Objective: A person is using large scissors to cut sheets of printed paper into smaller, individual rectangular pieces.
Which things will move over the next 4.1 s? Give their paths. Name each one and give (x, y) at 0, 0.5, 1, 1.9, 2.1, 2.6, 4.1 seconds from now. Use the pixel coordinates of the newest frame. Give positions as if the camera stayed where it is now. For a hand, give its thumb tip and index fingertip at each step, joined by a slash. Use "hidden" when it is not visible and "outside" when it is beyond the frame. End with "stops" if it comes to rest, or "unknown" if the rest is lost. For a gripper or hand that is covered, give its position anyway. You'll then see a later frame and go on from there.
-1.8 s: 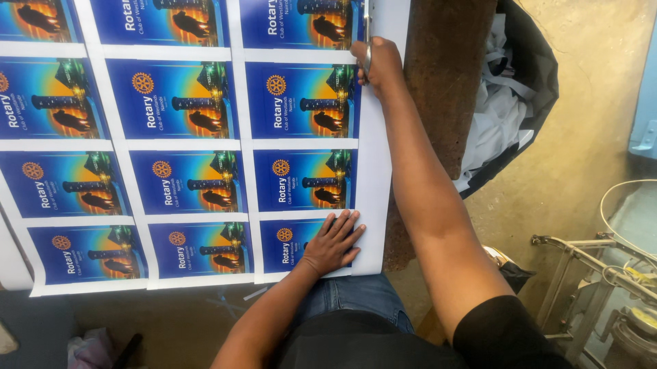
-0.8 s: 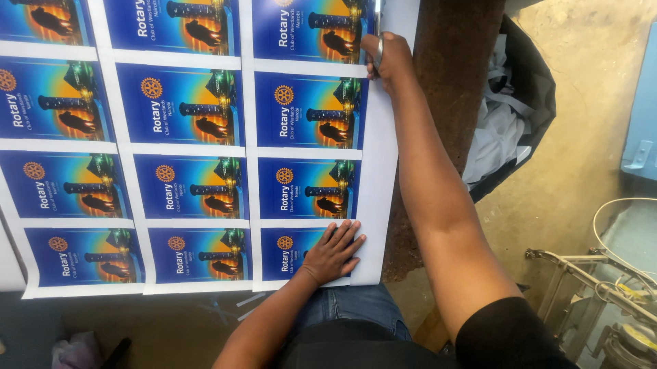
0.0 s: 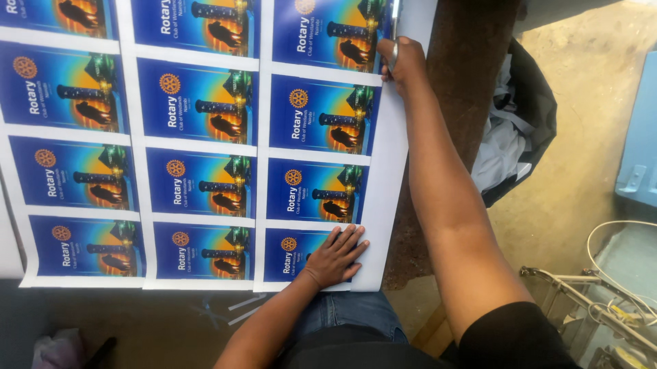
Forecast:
large metal scissors: (394, 33) (386, 83) (393, 201) (413, 277) (400, 276) (388, 280) (387, 276)
white paper strip: hidden hidden hidden (313, 264) (322, 262) (328, 267) (328, 271)
left hand: (360, 265)/(370, 241) (358, 268)/(363, 243) (363, 240)/(362, 230) (352, 268)/(356, 267) (354, 268)/(357, 268) (352, 273)/(355, 273) (351, 275)/(355, 278)
right hand: (380, 48)/(382, 52) (373, 103)/(378, 103) (380, 230)/(390, 237) (453, 298)/(454, 287) (433, 301)/(437, 288) (414, 303)/(420, 291) (413, 295)/(418, 289)

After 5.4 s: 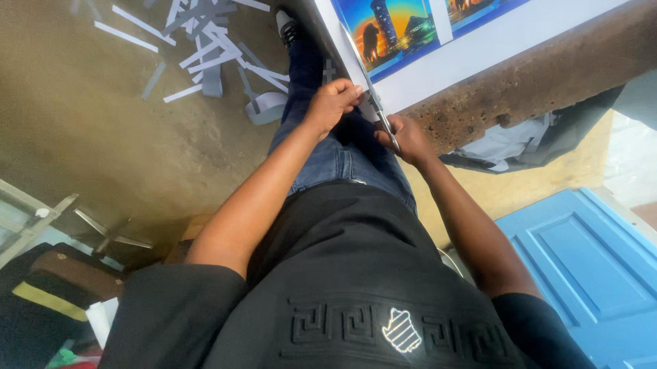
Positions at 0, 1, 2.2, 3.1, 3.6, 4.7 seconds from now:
large metal scissors: (376, 103) (367, 79) (358, 65) (354, 51) (348, 39) (354, 40)
white paper strip: (341, 46) (328, 23) (325, 24) (325, 23) (272, 35) hidden
left hand: (362, 89)/(358, 94) (359, 87)/(355, 94) (356, 92)/(354, 97) (355, 92)/(351, 98) (310, 94)/(311, 97) (176, 93)/(179, 90)
right hand: (373, 132)/(384, 132) (365, 120)/(375, 119) (358, 99)/(364, 96) (355, 75)/(354, 72) (343, 77)/(355, 77) (350, 79)/(359, 76)

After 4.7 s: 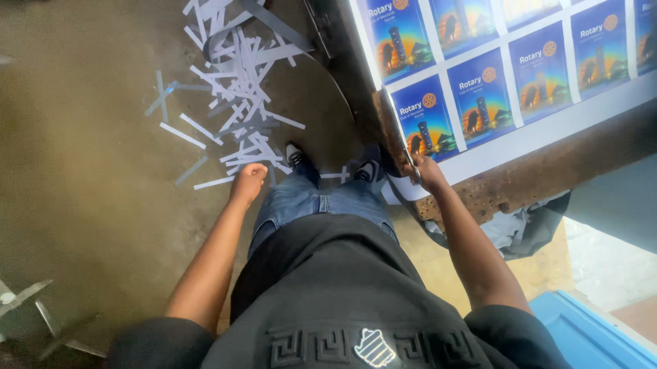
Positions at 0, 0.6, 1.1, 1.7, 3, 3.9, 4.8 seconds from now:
large metal scissors: (403, 146) (404, 151) (409, 150) (404, 128) (397, 130) (391, 125) (384, 100)
white paper strip: hidden hidden (358, 44) (358, 54) (358, 58) (356, 56) (354, 53)
left hand: (267, 170)/(266, 168) (316, 124)/(316, 124) (377, 95)/(373, 100) stops
right hand: (400, 169)/(405, 168) (396, 172)/(404, 173) (411, 170)/(417, 173) (401, 146)/(405, 149) (396, 151)/(402, 152) (389, 146)/(394, 146) (382, 122)/(388, 123)

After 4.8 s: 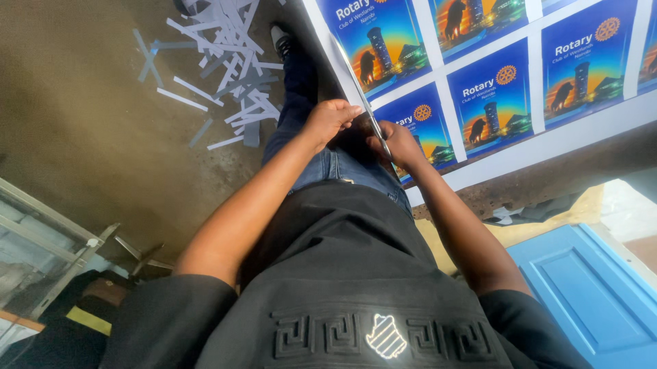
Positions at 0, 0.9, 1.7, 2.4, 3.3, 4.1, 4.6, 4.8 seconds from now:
large metal scissors: (371, 113) (363, 96) (359, 85) (352, 69) (351, 69) (343, 58) (341, 55) (339, 53)
white paper strip: (331, 51) (330, 50) (328, 46) (326, 43) (208, 25) hidden hidden hidden
left hand: (363, 109)/(357, 117) (362, 112)/(355, 119) (361, 111)/(354, 119) (360, 111)/(351, 120) (269, 79)/(261, 76) outside stops
right hand: (367, 142)/(375, 139) (359, 129)/(367, 125) (356, 117)/(361, 110) (351, 100)/(353, 93) (349, 100)/(355, 93) (345, 95)/(352, 96) (340, 86)/(345, 86) (338, 85)/(347, 86)

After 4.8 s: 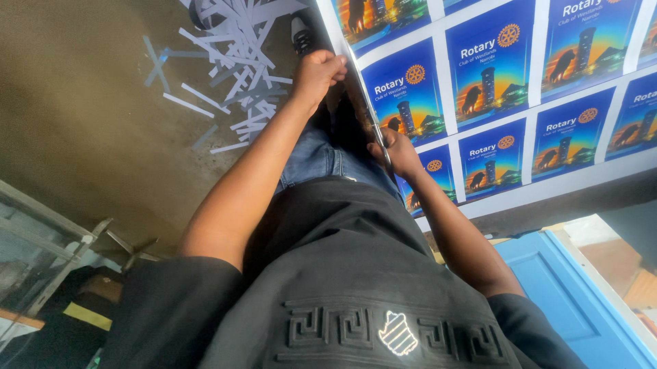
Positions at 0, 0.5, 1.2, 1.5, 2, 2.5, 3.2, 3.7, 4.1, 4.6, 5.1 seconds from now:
large metal scissors: (374, 120) (373, 117) (369, 106) (367, 99) (364, 91) (359, 76) (354, 61) (351, 52) (348, 40) (344, 29) (340, 25)
white paper strip: (331, 27) (330, 22) (327, 20) (324, 17) (324, 10) (322, 7) (321, 1) outside outside outside outside
right hand: (371, 147)/(378, 147) (372, 148)/(380, 148) (369, 133)/(377, 135) (367, 128)/(369, 126) (360, 120)/(367, 117) (354, 108)/(363, 105) (349, 95)/(358, 92) (340, 81)/(350, 77) (339, 72)/(348, 64) (338, 57)/(341, 50) (334, 51)/(338, 45)

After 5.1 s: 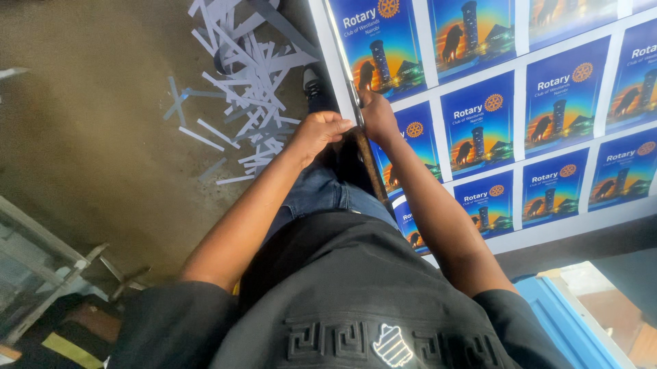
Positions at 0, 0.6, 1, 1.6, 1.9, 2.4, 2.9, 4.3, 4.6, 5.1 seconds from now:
large metal scissors: (352, 88) (365, 141) (437, 208) (461, 271) (440, 285) (404, 294) (397, 287) (433, 280) (433, 277) (431, 273)
large sheet of Rotary prints: (493, 123) (493, 123) (493, 123) (464, 108) (449, 115) (412, 136) (406, 156) (448, 233) stops
white paper strip: (330, 58) (254, 96) hidden hidden hidden hidden hidden hidden hidden hidden
left hand: (355, 123)/(346, 126) (277, 117)/(276, 117) (357, 142)/(354, 136) (391, 148)/(378, 144) (381, 155)/(371, 152) (356, 170)/(350, 167) (364, 223)/(359, 213) (390, 255)/(385, 251) stops
right hand: (346, 109)/(349, 103) (368, 170)/(375, 168) (422, 231)/(431, 231) (436, 282)/(436, 281) (416, 283)/(414, 283) (379, 298)/(378, 297) (377, 304)/(378, 309) (429, 302)/(434, 300) (428, 298)/(435, 297) (427, 295)/(434, 296)

